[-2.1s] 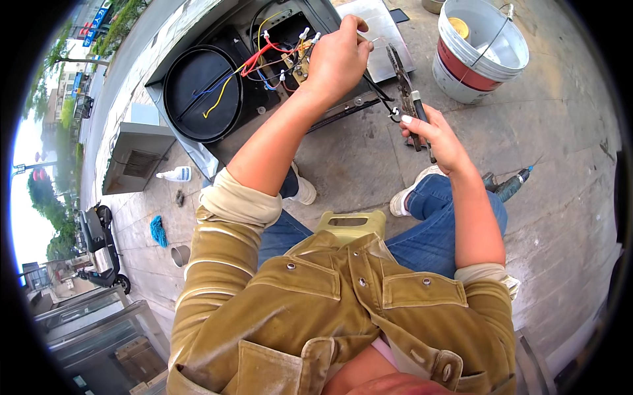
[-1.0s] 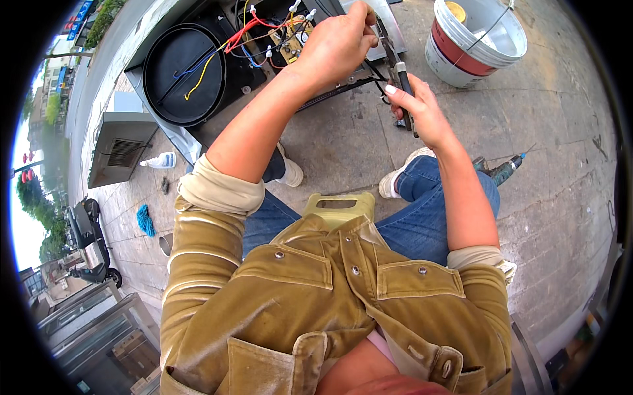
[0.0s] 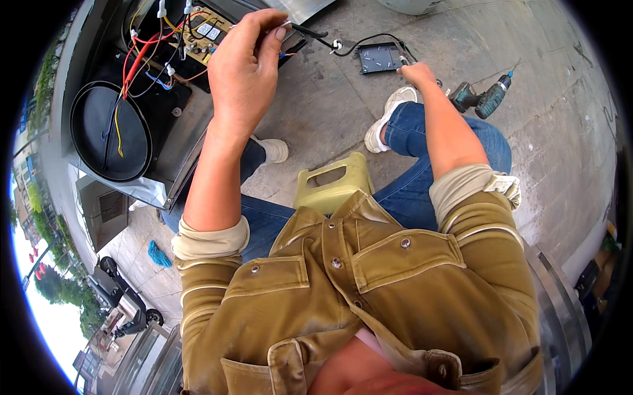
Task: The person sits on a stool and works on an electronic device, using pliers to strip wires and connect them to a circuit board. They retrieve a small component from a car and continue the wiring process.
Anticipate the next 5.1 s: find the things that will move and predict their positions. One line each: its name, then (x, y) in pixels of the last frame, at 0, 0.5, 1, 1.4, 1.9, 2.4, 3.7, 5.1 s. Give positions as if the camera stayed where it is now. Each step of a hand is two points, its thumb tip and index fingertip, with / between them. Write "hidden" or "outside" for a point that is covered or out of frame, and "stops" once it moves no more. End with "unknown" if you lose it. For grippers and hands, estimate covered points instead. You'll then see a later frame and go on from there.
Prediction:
metal wire-stripping pliers: (407, 57) (396, 57) (394, 57) (394, 57) (394, 57) (394, 57) (401, 53) (306, 27)
white wire: (286, 25) (256, 24) (279, 48) (256, 23) (258, 27) (235, 32) (248, 18) (224, 38)
small white crimp cap: hidden hidden hidden hidden outside (286, 20) (273, 40) (287, 25)
left hand: (276, 28)/(279, 17) (273, 57)/(273, 43) (268, 63)/(271, 48) (277, 58)/(281, 46) (277, 32)/(275, 22) (278, 32)/(266, 13) (262, 48)/(262, 35) (274, 28)/(276, 16)
right hand: (401, 71)/(411, 72) (388, 69)/(410, 58) (371, 67)/(369, 67) (372, 58)/(370, 55) outside (289, 18)/(286, 11) (397, 72)/(415, 58) (286, 50)/(297, 52)

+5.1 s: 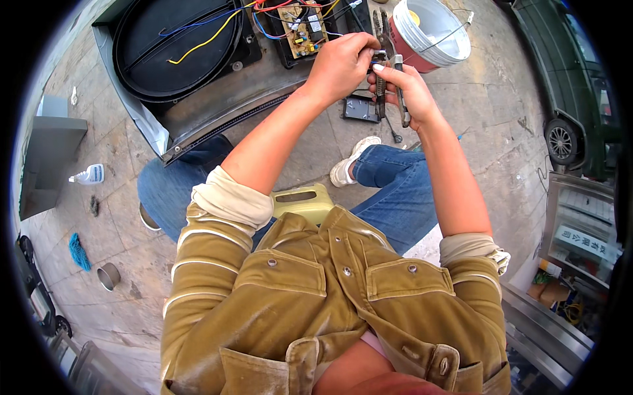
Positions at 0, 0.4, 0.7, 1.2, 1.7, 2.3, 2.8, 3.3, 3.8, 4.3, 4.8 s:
metal wire-stripping pliers: (386, 61) (386, 60) (384, 61) (383, 64) (393, 52) (414, 82) (404, 75) stops
white wire: (336, 35) (337, 35) (338, 34) (340, 37) (340, 35) (358, 31) stops
small white crimp cap: (379, 53) (378, 52) (377, 53) (375, 56) (377, 49) (386, 27) stops
left hand: (370, 51)/(375, 44) (374, 51)/(377, 43) (374, 50)/(373, 42) (375, 55)/(375, 44) (375, 52)/(374, 40) (272, 63)/(272, 46) (273, 45)/(273, 39) (263, 45)/(266, 38) (264, 60)/(256, 44) (274, 51)/(273, 46) (207, 56)/(201, 42)
right hand: (375, 67)/(371, 72) (373, 68)/(373, 74) (373, 73)/(373, 75) (372, 79)/(373, 79) (378, 66)/(396, 56) (401, 76)/(402, 82) (392, 72)/(392, 78) (396, 69)/(395, 74) stops

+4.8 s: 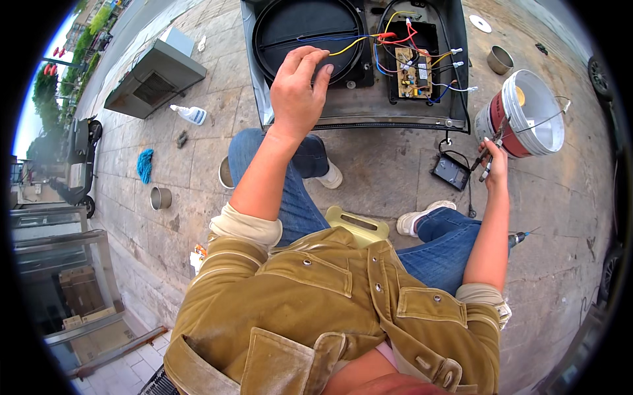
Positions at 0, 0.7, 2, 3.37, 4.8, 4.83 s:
metal wire-stripping pliers: (494, 144) (495, 142) (478, 161) (457, 172) stops
left hand: (327, 66)/(325, 53) (347, 54)/(340, 44) (289, 147)/(298, 140) (293, 200)/(304, 183) (439, 233)/(455, 219) (462, 222)/(476, 207)
right hand: (486, 138)/(484, 145) (485, 137)/(483, 143) (473, 148)/(477, 159) (526, 120)/(530, 122) (503, 355)/(502, 353) (503, 357)/(501, 356)

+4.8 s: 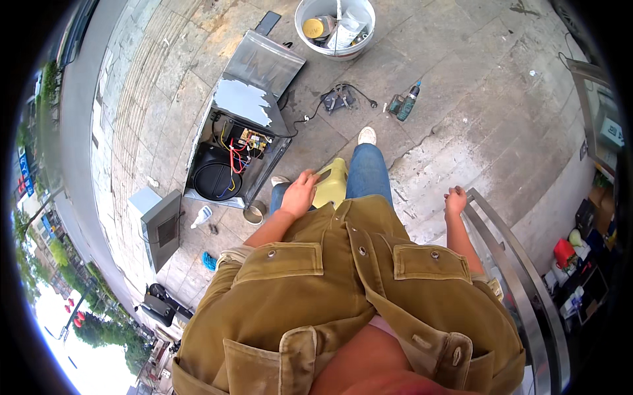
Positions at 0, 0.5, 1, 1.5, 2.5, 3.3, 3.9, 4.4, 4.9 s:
left hand: (312, 189)/(314, 176) (283, 153)/(283, 142) (330, 41)/(330, 36) outside unknown
right hand: (449, 187)/(454, 184) (476, 151)/(478, 146) unknown

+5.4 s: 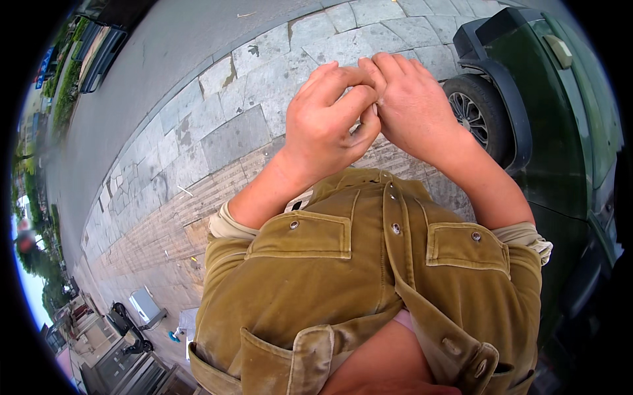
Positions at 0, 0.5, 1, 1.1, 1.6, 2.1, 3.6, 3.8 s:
left hand: (363, 104)/(368, 100) (343, 86)/(347, 80) (339, 83)/(345, 76) (332, 76)/(337, 71) (220, 57)/(226, 47) outside outside outside
right hand: (374, 99)/(372, 76) (357, 83)/(354, 59) (357, 88)/(347, 46) (358, 88)/(348, 43) (367, 60)/(364, 18) (455, 39)/(465, 21) outside unknown

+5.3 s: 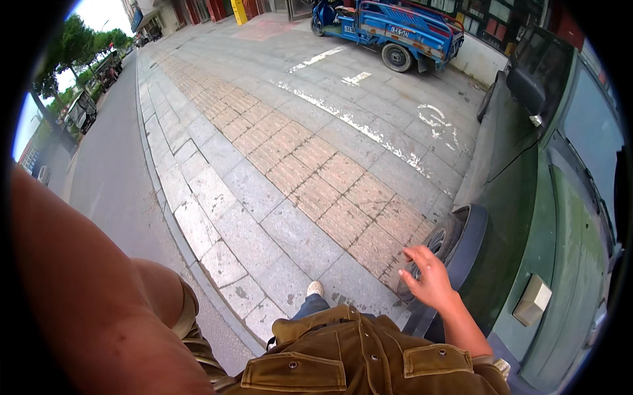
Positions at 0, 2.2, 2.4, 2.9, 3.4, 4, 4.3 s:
green car front door: (514, 138) (514, 138) (514, 138) (514, 138) (514, 138) (511, 136) (499, 121)

